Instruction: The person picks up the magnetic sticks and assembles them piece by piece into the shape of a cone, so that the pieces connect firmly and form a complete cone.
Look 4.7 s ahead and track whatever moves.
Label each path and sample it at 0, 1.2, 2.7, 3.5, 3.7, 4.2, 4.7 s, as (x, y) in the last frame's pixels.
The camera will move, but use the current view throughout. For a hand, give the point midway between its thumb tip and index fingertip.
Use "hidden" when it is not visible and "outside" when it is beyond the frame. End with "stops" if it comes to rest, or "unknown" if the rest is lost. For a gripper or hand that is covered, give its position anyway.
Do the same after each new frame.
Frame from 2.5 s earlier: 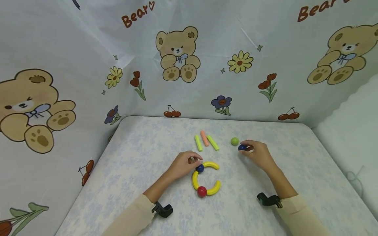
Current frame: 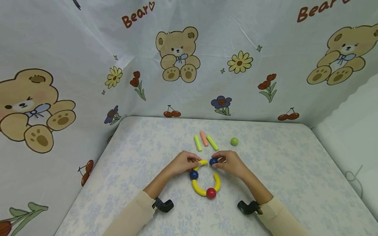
ring of curved yellow magnetic sticks and balls: (198, 189) (198, 189) (202, 192) (208, 191) stops
left hand: (204, 164) (206, 163) (206, 165) (206, 166) (206, 166) (210, 164) (211, 166)
right hand: (215, 163) (220, 170) (222, 182) (225, 177) (225, 177) (222, 174) (222, 174)

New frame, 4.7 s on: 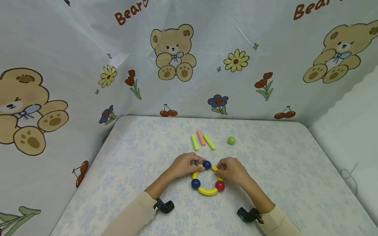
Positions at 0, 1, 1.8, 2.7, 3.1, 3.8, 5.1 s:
lime green magnetic stick: (210, 142) (210, 142) (210, 142) (210, 142) (210, 142) (211, 143) (213, 152)
left hand: (208, 166) (206, 165) (201, 168) stops
right hand: (218, 173) (219, 172) (219, 174) (220, 149) (216, 144) (215, 147) (215, 157)

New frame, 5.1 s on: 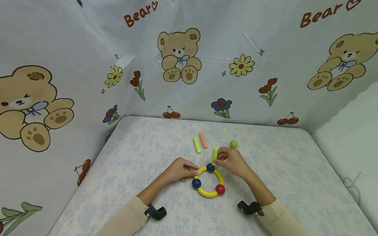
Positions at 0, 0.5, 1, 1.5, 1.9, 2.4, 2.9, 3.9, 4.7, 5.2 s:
pink magnetic stick: (203, 140) (203, 140) (203, 140) (203, 140) (203, 140) (203, 140) (205, 144) (206, 147) (216, 154) (220, 154)
right hand: (217, 160) (215, 163) (215, 163) (218, 149) (212, 144) (208, 144) (214, 150) (211, 149) (218, 151) (223, 153)

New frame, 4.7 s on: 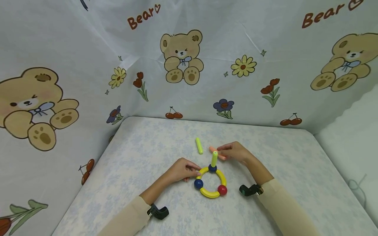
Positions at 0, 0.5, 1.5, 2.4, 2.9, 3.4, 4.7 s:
blue magnetic ball: (213, 168) (213, 169) (212, 169) (212, 169) (213, 169) (212, 169) (219, 172)
lime green magnetic stick: (214, 159) (214, 159) (214, 159) (214, 159) (214, 159) (214, 159) (223, 162)
pink magnetic stick: (218, 154) (222, 154) (230, 166) (229, 178) (227, 183) (226, 183) (227, 190)
left hand: (204, 173) (204, 173) (204, 173) (204, 173) (204, 173) (204, 173) (212, 172)
right hand: (220, 151) (225, 154) (233, 167) (231, 180) (229, 184) (228, 186) (222, 172)

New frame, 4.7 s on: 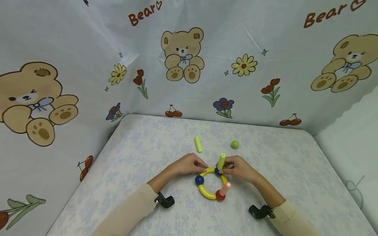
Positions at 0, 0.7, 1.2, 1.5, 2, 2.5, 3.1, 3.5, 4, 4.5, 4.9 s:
ring of curved yellow magnetic sticks and balls: (206, 195) (206, 190) (204, 188) (199, 183) (198, 180) (197, 179) (198, 177) (198, 177) (198, 178) (194, 174) (194, 174)
blue magnetic ball: (218, 171) (222, 170) (223, 172) (223, 174) (222, 177) (222, 177) (223, 178) (223, 178) (223, 179) (218, 185) (218, 185)
lime green magnetic stick: (221, 161) (226, 160) (229, 162) (229, 165) (228, 169) (229, 170) (226, 170) (227, 170) (226, 171) (221, 177) (221, 177)
pink magnetic stick: (225, 189) (225, 187) (219, 185) (212, 183) (208, 182) (206, 181) (205, 179) (205, 178) (206, 179) (197, 177) (197, 177)
left hand: (210, 171) (208, 181) (206, 184) (204, 179) (203, 175) (202, 173) (203, 171) (203, 171) (203, 172) (201, 170) (201, 170)
right hand: (221, 171) (225, 170) (228, 171) (227, 174) (225, 178) (227, 178) (228, 178) (228, 179) (230, 176) (225, 184) (228, 163)

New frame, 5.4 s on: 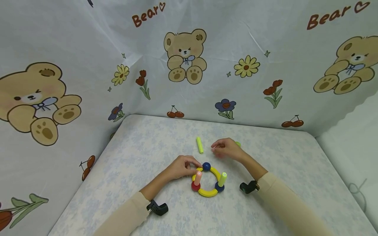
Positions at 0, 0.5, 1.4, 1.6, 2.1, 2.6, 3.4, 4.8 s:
lime green magnetic stick: (200, 145) (200, 145) (197, 146) (196, 146) (200, 146) (208, 146) (211, 150) (209, 158)
right hand: (215, 150) (205, 148) (201, 149) (202, 151) (205, 150) (212, 153) (215, 156) (213, 164)

